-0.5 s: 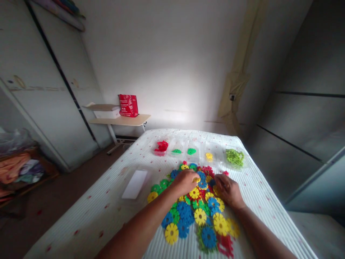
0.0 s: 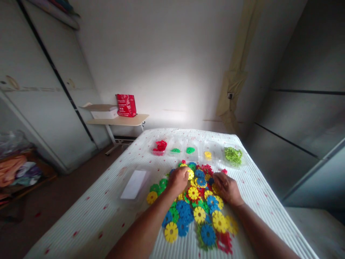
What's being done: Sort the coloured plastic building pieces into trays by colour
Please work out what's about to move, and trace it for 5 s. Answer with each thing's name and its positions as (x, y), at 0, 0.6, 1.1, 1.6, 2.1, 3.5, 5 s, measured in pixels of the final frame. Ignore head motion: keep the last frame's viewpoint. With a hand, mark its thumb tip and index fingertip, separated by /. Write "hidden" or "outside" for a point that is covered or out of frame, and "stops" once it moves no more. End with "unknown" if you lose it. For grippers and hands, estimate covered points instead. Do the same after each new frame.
yellow flower disc: (190, 174) (190, 190) (189, 192) (172, 164) (158, 145) (162, 146) hidden
yellow flower disc: (193, 193) (193, 193) (195, 195) (175, 166) hidden hidden hidden
left hand: (187, 173)/(191, 173) (187, 194)/(195, 187) (187, 196)/(196, 190) (172, 167)/(172, 166) (165, 156)/(166, 153) (161, 152)/(161, 147) (164, 148)/(163, 145)

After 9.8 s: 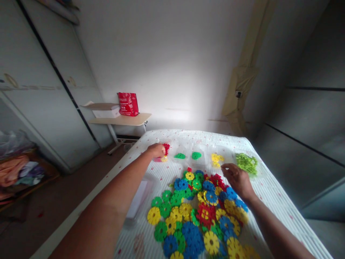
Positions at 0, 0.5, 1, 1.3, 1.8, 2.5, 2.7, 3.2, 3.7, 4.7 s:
yellow flower disc: (164, 159) (164, 159) (166, 149) (198, 169) (219, 161) hidden hidden hidden hidden hidden
red square window piece: (205, 214) (205, 214) (205, 214) (205, 214) (205, 214) (205, 214) (205, 214) (205, 214) (205, 214) (184, 210)
left hand: (163, 158)/(163, 156) (166, 157)/(165, 156) (167, 150)/(166, 149) (194, 167)/(193, 167) (179, 190)/(183, 191) (189, 209)/(186, 190) (189, 208)/(187, 193) (184, 207)/(184, 197) (182, 206)/(190, 190) (173, 207)/(181, 203)
right hand: (224, 169)/(221, 170) (223, 170)/(220, 171) (219, 171)/(217, 172) (204, 175)/(202, 171) (227, 163)/(221, 163) (220, 185)/(221, 179) (214, 189)/(211, 178) (224, 184)/(215, 177) (212, 184)/(203, 179) (235, 188)/(228, 184)

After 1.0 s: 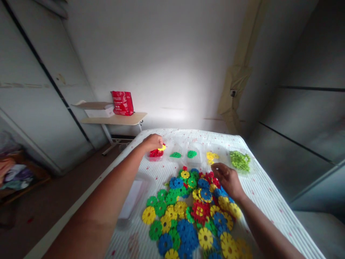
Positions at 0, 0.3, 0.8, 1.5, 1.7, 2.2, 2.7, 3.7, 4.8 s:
yellow flower disc: (162, 148) (193, 168) (214, 160) hidden hidden hidden hidden hidden hidden
red square window piece: (200, 211) (200, 211) (200, 211) (200, 211) (200, 211) (200, 211) (200, 211) (178, 209) (176, 196)
left hand: (163, 149)/(161, 148) (189, 165)/(188, 165) (174, 189)/(178, 190) (184, 207)/(182, 189) (184, 206)/(182, 191) (179, 205)/(179, 195) (178, 205)/(186, 189) (168, 206)/(177, 202) (175, 197)/(176, 190)
right hand: (214, 169)/(212, 170) (199, 174)/(197, 170) (221, 161)/(216, 161) (215, 183)/(215, 177) (209, 187)/(206, 176) (218, 182)/(210, 175) (207, 182)/(198, 177) (229, 185)/(223, 182) (235, 194)/(229, 193)

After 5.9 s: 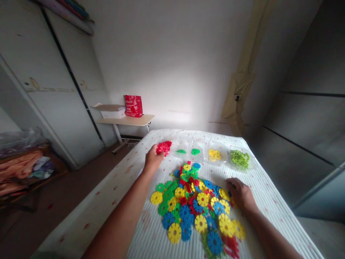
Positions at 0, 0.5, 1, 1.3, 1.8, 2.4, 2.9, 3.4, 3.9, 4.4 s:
left hand: (168, 153)/(165, 149) (172, 142)/(170, 140) (199, 244)/(206, 209) (202, 246)/(211, 220) (191, 209)/(194, 202) (189, 206)/(186, 195) (187, 204)/(186, 194) stops
right hand: (229, 184)/(225, 183) (229, 184)/(224, 184) (238, 192)/(234, 188) (229, 201)/(224, 192) (207, 200)/(202, 185) (218, 188)/(218, 188) (223, 190)/(219, 185) (218, 190)/(215, 188) (216, 182)/(210, 178) (214, 183)/(211, 181)

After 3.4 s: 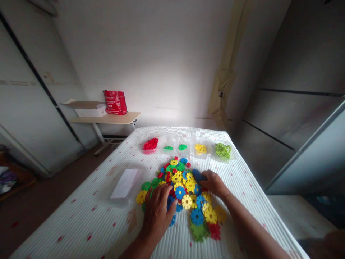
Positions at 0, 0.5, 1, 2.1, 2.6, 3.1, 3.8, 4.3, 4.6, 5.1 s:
blue flower discs: (198, 176) (197, 171) (196, 172) (205, 171) (204, 173) (204, 174) (198, 159) (182, 148) stops
green flower disc: (182, 147) (182, 147) (182, 147) (182, 147) (184, 148) (186, 147) (167, 148) stops
left hand: (173, 199)/(172, 188) (172, 199)/(173, 189) (172, 199)/(173, 189) (181, 147)/(184, 147) (187, 149)/(186, 146) (187, 147)/(186, 144) (165, 145)/(167, 144) (171, 197)/(172, 185) (173, 204)/(173, 184) (174, 200)/(172, 185)
right hand: (203, 181)/(201, 180) (202, 175)/(196, 171) (200, 176)/(197, 174) (205, 172)/(207, 172) (204, 173)/(206, 172) (203, 173)/(206, 173) (196, 159)/(199, 159) (196, 150)/(195, 151) (211, 171)/(209, 173) (208, 190)/(208, 192)

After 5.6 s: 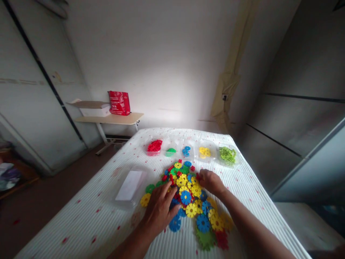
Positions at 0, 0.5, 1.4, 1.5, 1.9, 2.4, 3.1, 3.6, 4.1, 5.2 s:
red stick piece: (198, 176) (194, 166) (158, 143) hidden hidden hidden hidden hidden hidden hidden
yellow flower disc: (207, 183) (207, 183) (207, 183) (207, 183) (207, 183) (207, 183) (203, 178) (203, 179) (200, 189) hidden
left hand: (178, 204)/(176, 189) (178, 204)/(176, 190) (172, 199)/(171, 189) (171, 197)/(170, 190) stops
right hand: (200, 179)/(201, 180) (195, 169)/(194, 166) (160, 146)/(158, 142) (161, 145)/(158, 140) (193, 164)/(192, 165) (222, 188)/(217, 186) (205, 180)/(198, 177) (204, 180)/(207, 180) (204, 196)/(197, 188) (216, 211)/(209, 188)

